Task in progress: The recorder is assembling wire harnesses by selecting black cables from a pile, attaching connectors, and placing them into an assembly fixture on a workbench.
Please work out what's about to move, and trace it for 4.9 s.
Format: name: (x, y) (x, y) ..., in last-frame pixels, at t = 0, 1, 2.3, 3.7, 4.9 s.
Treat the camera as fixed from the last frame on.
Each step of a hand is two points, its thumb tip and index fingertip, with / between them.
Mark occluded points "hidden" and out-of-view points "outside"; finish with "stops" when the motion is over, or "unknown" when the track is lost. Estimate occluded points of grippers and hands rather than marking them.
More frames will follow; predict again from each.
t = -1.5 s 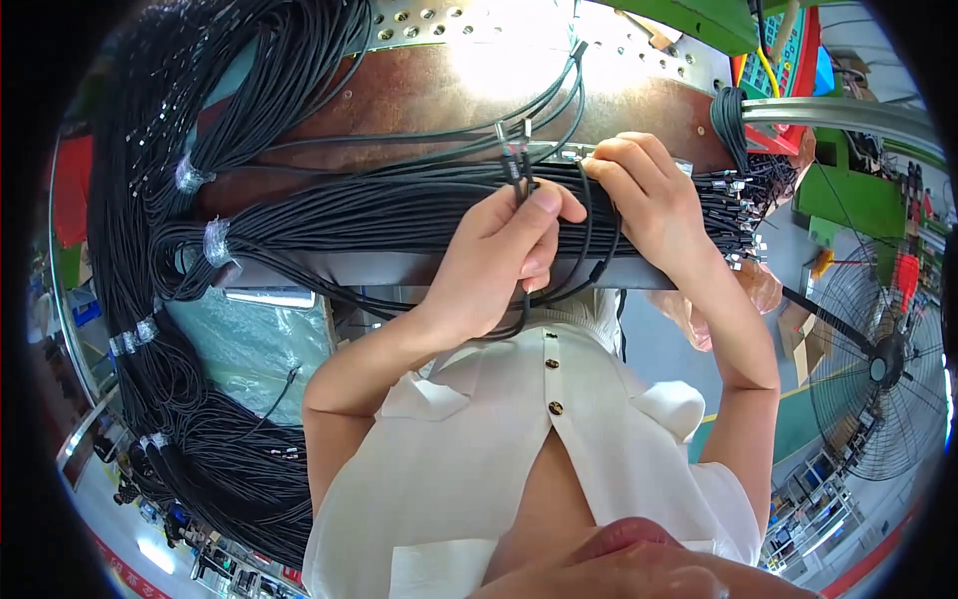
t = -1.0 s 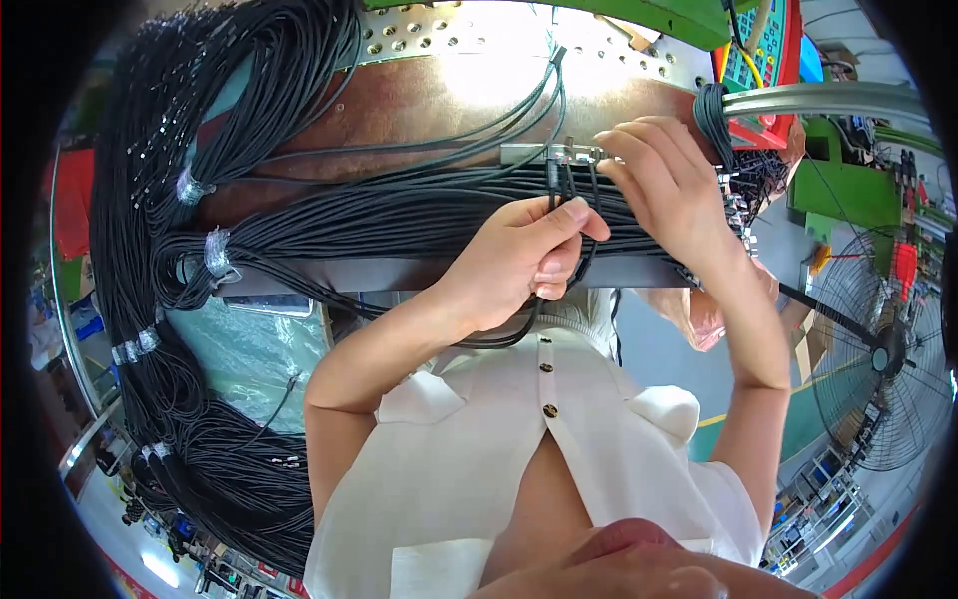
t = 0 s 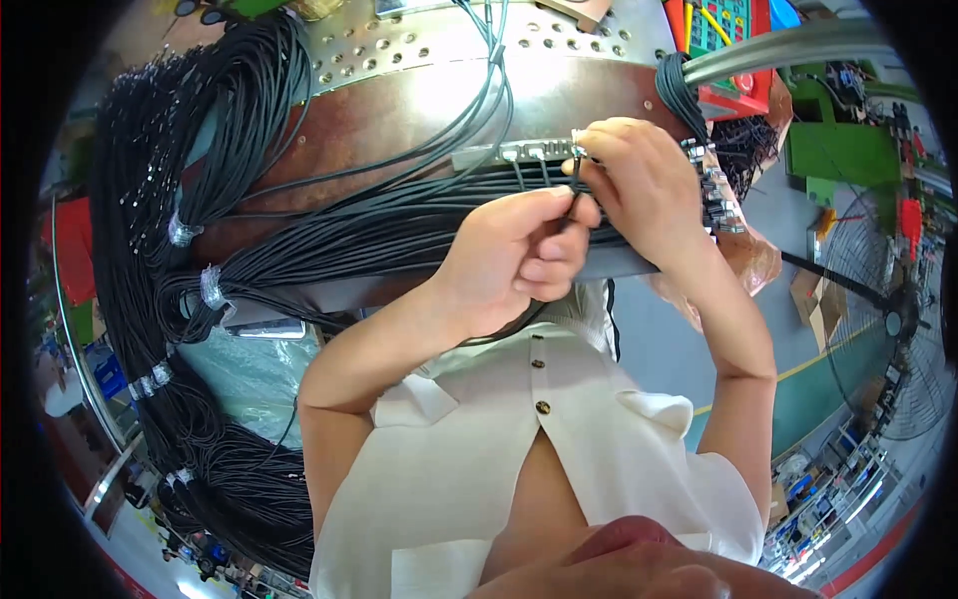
slotted metal fixture bar: (539, 151) (558, 150) (549, 151) (521, 141) hidden
bunch of four black cables: (457, 127) (457, 127) (486, 90) hidden hidden
bunch of four black cables: (557, 247) (579, 235) (564, 239) (558, 243) (481, 146)
left hand: (560, 186)/(588, 218) (506, 163)/(516, 152) outside (524, 208)/(529, 217) outside
right hand: (587, 159)/(585, 137) (622, 158)/(621, 147) (590, 7)/outside (555, 134)/(544, 114) outside

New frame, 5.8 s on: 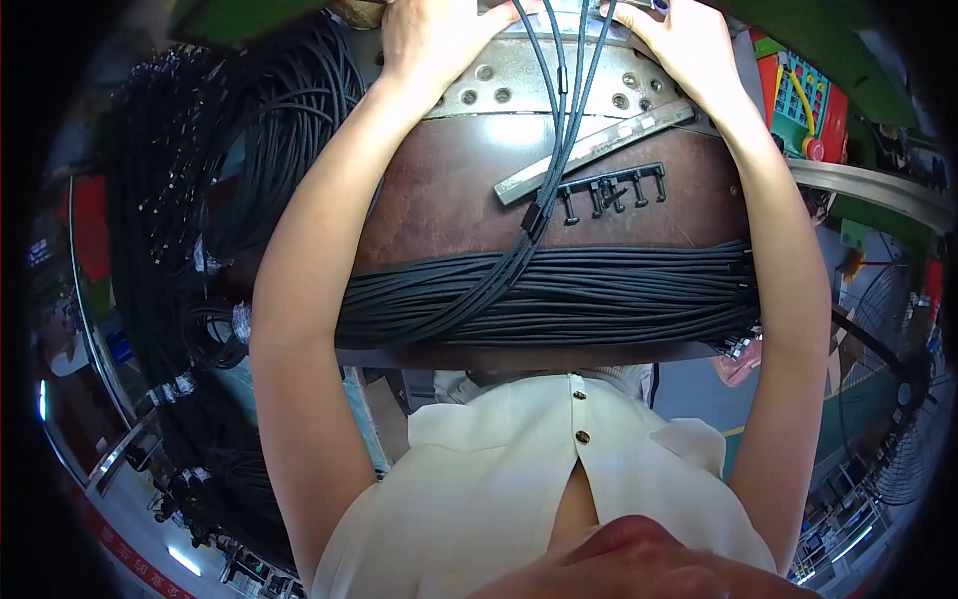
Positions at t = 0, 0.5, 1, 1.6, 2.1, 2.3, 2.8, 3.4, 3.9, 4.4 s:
slotted metal fixture bar: (596, 148) (596, 148) (596, 148) (596, 148) (596, 148) (596, 148) (560, 126) (649, 189) (613, 174) (607, 244)
bunch of four black cables: (551, 187) (428, 254) stops
bunch of four black cables: hidden hidden hidden hidden hidden hidden (528, 316) (685, 349) (610, 322) (575, 345)
black plastic molding runner: (611, 190) (611, 190) (611, 190) (611, 190) (757, 223) (822, 315) hidden hidden hidden hidden
left hand: outside (441, 404)/(447, 384) (420, 325)/(414, 310) (484, 383)/(481, 360) (464, 304)/(436, 244) (409, 289)/(401, 264) (549, 347)/(518, 322) (691, 363)/(678, 386) (627, 299)/(645, 316) (596, 291)/(614, 307)
right hand: (625, 11)/(638, 14) (803, 321)/(814, 304) (689, 314)/(699, 295) (680, 375)/(681, 360) (791, 229)/(789, 206) (841, 266)/(848, 234) (580, 127)/(568, 92) (762, 177)/(708, 161) (656, 206)/(655, 197) (649, 276)/(635, 260)

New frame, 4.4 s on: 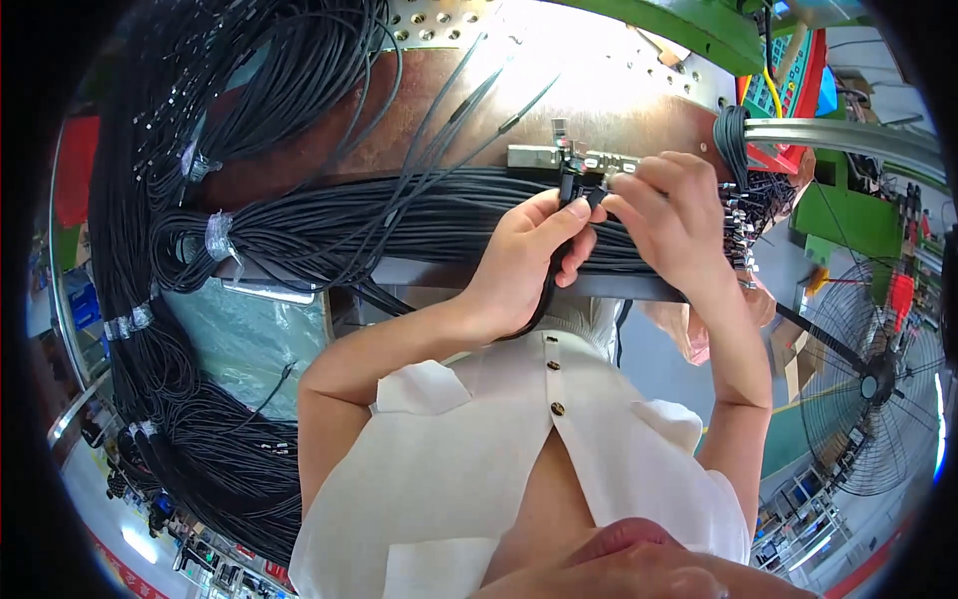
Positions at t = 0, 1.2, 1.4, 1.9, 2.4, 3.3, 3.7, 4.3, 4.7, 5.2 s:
slotted metal fixture bar: hidden hidden hidden hidden hidden hidden hidden (583, 15) (579, 78) (579, 78)
bunch of four black cables: (419, 165) (419, 165) (419, 165) (419, 165) (419, 165) (419, 165) (537, 107) (488, 174) (342, 91) (342, 91)
bunch of four black cables: (561, 240) (533, 250) (563, 258) (568, 253) (585, 262) (607, 259) (594, 255) (594, 255) (594, 255) (546, 121)
left hand: (580, 199)/(596, 219) (530, 179)/(568, 206) (574, 211)/(604, 239) (554, 184)/(579, 212) (585, 190)/(600, 215) (555, 147)/(561, 148) outside/(623, 12) (512, 95)/(506, 132) (175, 72)/(208, 105) (579, 10)/(595, 37)
right hand: (628, 196)/(618, 172) (584, 169)/(581, 153) (596, 177)/(594, 154) (603, 163)/(602, 154) (640, 174)/(641, 162) (658, 181)/(659, 169) (661, 27)/(656, 21) (616, 14)/(609, 10) (620, 119)/(624, 85) outside

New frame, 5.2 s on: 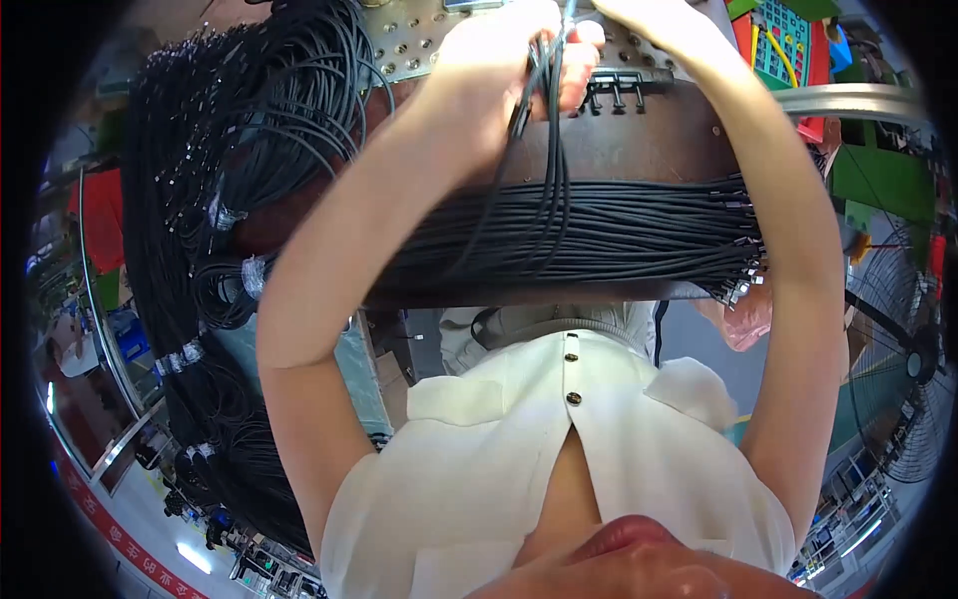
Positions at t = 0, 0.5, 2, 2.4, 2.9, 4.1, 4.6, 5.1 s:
bunch of four black cables: (546, 135) (519, 124) (464, 182) stops
bunch of four black cables: hidden hidden hidden hidden hidden (434, 196) (707, 248) (661, 245)
left hand: (555, 13)/(581, 38) outside (436, 320)/(427, 309) (420, 298)/(414, 281) (426, 282)/(419, 262) (467, 221)/(451, 215) (775, 272)/(749, 288) (659, 252)/(664, 268)
right hand: outside outside (730, 290)/(746, 269) (683, 281)/(694, 260) (691, 272)/(701, 250) (786, 272)/(797, 264) (630, 272)/(631, 244) (695, 172)/(641, 170)

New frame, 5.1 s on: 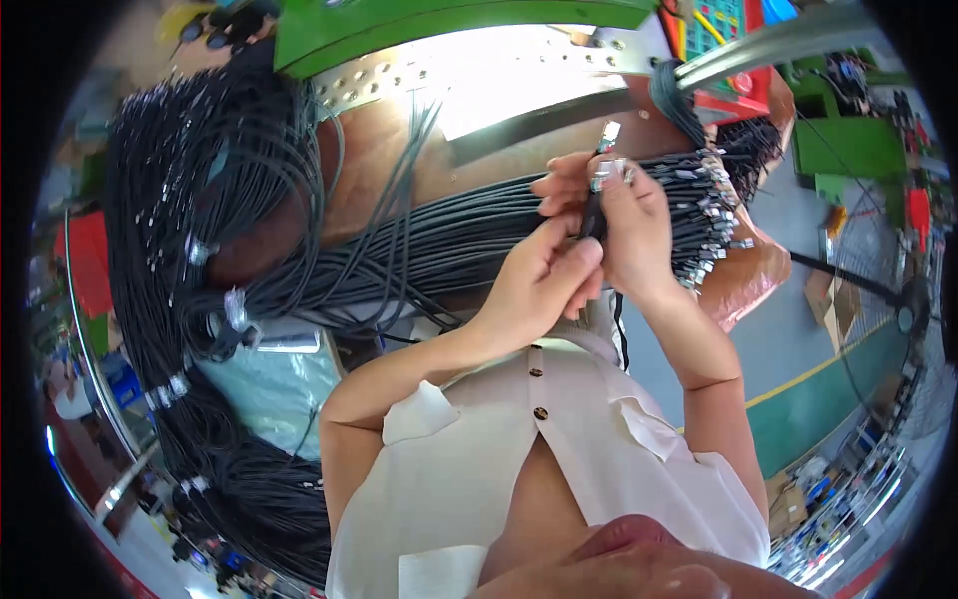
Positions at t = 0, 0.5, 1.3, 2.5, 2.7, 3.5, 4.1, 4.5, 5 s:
slotted metal fixture bar: (536, 111) (545, 147) (541, 167) (532, 173) (542, 170) (545, 169) (578, 174) (578, 174) (551, 179)
slotted metal fixture bar: hidden hidden hidden hidden hidden hidden hidden (474, 5) (523, 61)
bunch of four black cables: (401, 187) (401, 187) (401, 187) (401, 187) (401, 187) (401, 187) (522, 128) (522, 191) (307, 193)
bunch of four black cables: (590, 232) (514, 229) (514, 257) (552, 246) (549, 270) (588, 244) (594, 261) (594, 261) (579, 268)
left hand: (589, 239)/(600, 256) (507, 212)/(541, 214) (499, 223)/(538, 238) (543, 235)/(571, 254) (484, 223)/(524, 219) (573, 302)/(559, 301) (495, 16)/(534, 36) (496, 114)/(507, 135) (238, 170)/(277, 196)
right hand: (610, 155)/(560, 164) (569, 141)/(567, 117) (550, 187)/(527, 170) (586, 156)/(573, 130) (599, 165)/(594, 153) (618, 168)/(612, 156) outside (494, 9)/(505, 11) (569, 163)/(566, 130)

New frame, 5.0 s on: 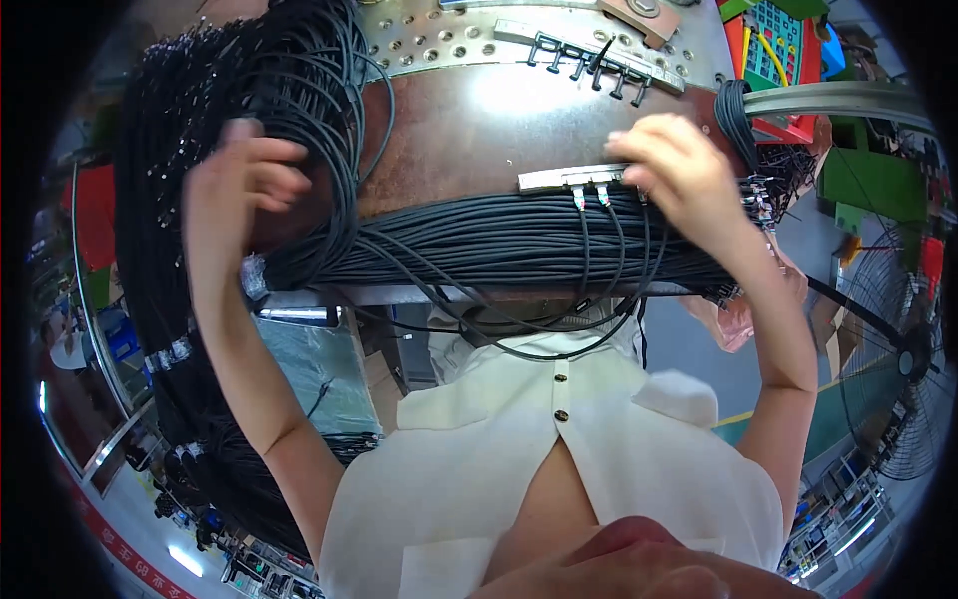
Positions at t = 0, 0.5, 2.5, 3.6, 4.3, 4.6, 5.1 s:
slotted metal fixture bar: (591, 54) (591, 54) (591, 54) (579, 51) (617, 53) (586, 69) (589, 140)
bunch of four black cables: (617, 270) (522, 116) (546, 146) stops
bunch of four black cables: hidden hidden hidden hidden (358, 202) (404, 230) (679, 242)
black plastic molding runner: (590, 66) (590, 66) (590, 66) (590, 66) (651, 79) hidden hidden
left hand: (259, 133)/(300, 166) outside (395, 304)/(397, 276) (649, 277)/(641, 195) (379, 195)/(375, 183) (441, 238)/(413, 223) (698, 239)/(704, 258)
right hand: (626, 164)/(628, 130) outside (671, 292)/(676, 273) (636, 84)/(656, 52) (692, 117)/(693, 92) (615, 70)/(609, 50) (633, 131)/(622, 117)

